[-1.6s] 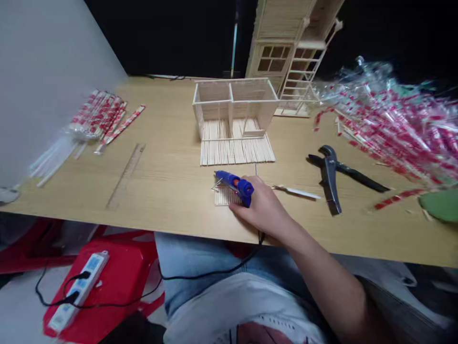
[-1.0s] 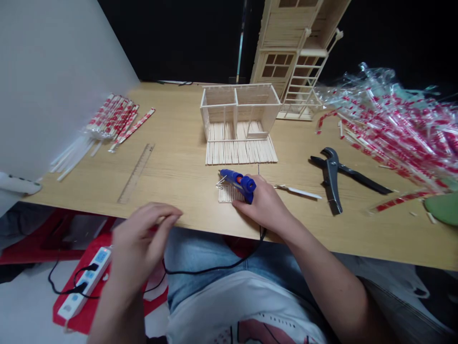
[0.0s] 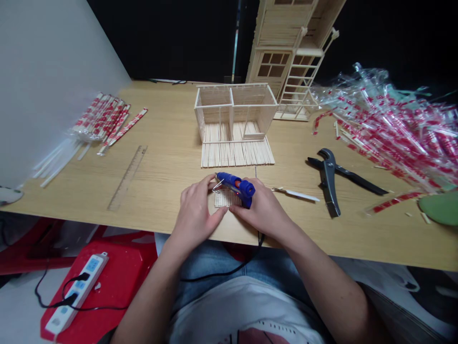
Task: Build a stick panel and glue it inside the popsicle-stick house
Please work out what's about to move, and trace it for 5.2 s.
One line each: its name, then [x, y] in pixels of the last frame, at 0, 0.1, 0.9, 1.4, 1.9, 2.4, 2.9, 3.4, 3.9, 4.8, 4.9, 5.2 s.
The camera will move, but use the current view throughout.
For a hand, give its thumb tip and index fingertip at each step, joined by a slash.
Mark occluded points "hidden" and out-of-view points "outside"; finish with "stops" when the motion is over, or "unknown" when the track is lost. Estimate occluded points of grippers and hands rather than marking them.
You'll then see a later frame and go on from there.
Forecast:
blue hot glue gun: [240, 186] [240, 186] [267, 177] [251, 174] [255, 174] [287, 167] [258, 174] [259, 175] [260, 176] [255, 178] stops
right hand: [232, 204]/[233, 193] [232, 204]/[233, 193] [246, 191]/[250, 186] [243, 191]/[242, 181] [246, 191]/[250, 184] [263, 177]/[268, 174] [246, 186]/[246, 182] [245, 188]/[245, 183] [247, 190]/[247, 183] [246, 191]/[244, 185] stops

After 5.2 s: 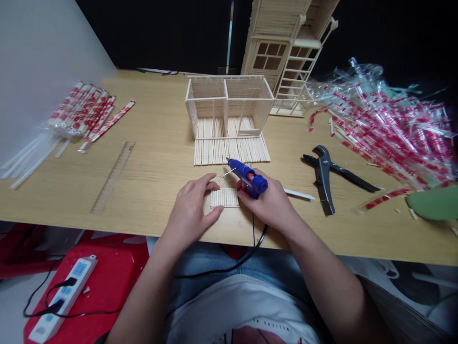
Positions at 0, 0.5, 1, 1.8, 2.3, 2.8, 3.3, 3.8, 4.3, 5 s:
blue hot glue gun: [250, 178] [272, 187] [260, 190] [261, 191] [264, 191] [269, 191] [271, 192] [266, 189] [256, 189] [258, 191]
right hand: [239, 191]/[239, 186] [269, 186]/[263, 206] [258, 191]/[256, 215] [255, 192]/[258, 217] [259, 192]/[263, 218] [264, 194]/[268, 218] [265, 195]/[272, 220] [261, 192]/[263, 217] [250, 192]/[254, 216] [250, 194]/[259, 219]

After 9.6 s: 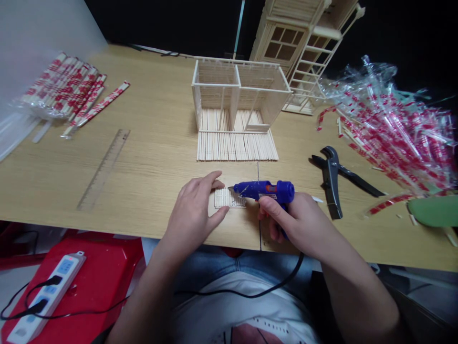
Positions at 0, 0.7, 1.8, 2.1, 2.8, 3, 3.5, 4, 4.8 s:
blue hot glue gun: [266, 192] [266, 192] [280, 191] [281, 195] [283, 194] [277, 194] [253, 190] stops
right hand: [257, 197]/[262, 222] [257, 197]/[262, 222] [274, 196]/[273, 218] [277, 200]/[276, 220] [277, 199]/[275, 221] [272, 198]/[269, 220] [247, 194]/[252, 219] [244, 195]/[251, 217] [245, 196]/[255, 222]

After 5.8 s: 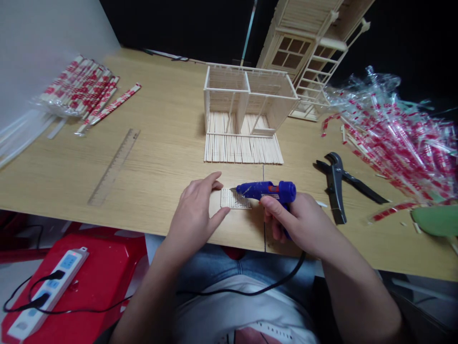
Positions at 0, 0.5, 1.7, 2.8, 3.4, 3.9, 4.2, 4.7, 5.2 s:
blue hot glue gun: [268, 193] [268, 194] [318, 190] [265, 191] stops
left hand: [226, 207]/[223, 175] [226, 206]/[224, 174] [225, 206]/[223, 174] [225, 205]/[224, 174] [225, 204]/[224, 174] [226, 205]/[225, 175] [226, 205]/[225, 175] [227, 205]/[222, 174] [226, 204]/[222, 188]
right hand: [259, 197]/[268, 225] [259, 199]/[271, 230] [295, 196]/[291, 201] [256, 202]/[258, 198] [256, 204]/[264, 200] [255, 204]/[263, 200] [255, 203]/[264, 199] [256, 202]/[255, 194] [256, 202]/[256, 195]

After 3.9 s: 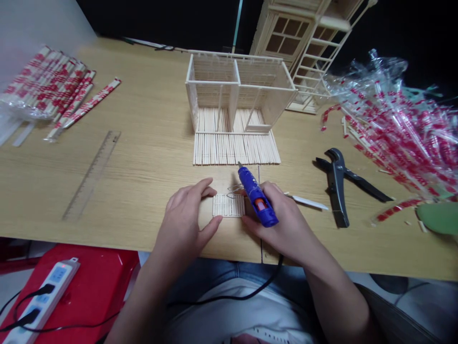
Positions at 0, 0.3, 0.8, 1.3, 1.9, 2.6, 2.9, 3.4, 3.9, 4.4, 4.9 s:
left hand: [217, 214]/[214, 182] [217, 214]/[214, 182] [219, 214]/[211, 181] [218, 214]/[212, 196] stops
right hand: [249, 213]/[257, 209] [250, 212]/[259, 208] [250, 211]/[249, 202] [250, 211]/[250, 203] [250, 211]/[255, 207] [250, 212]/[251, 204] [249, 212]/[248, 201] stops

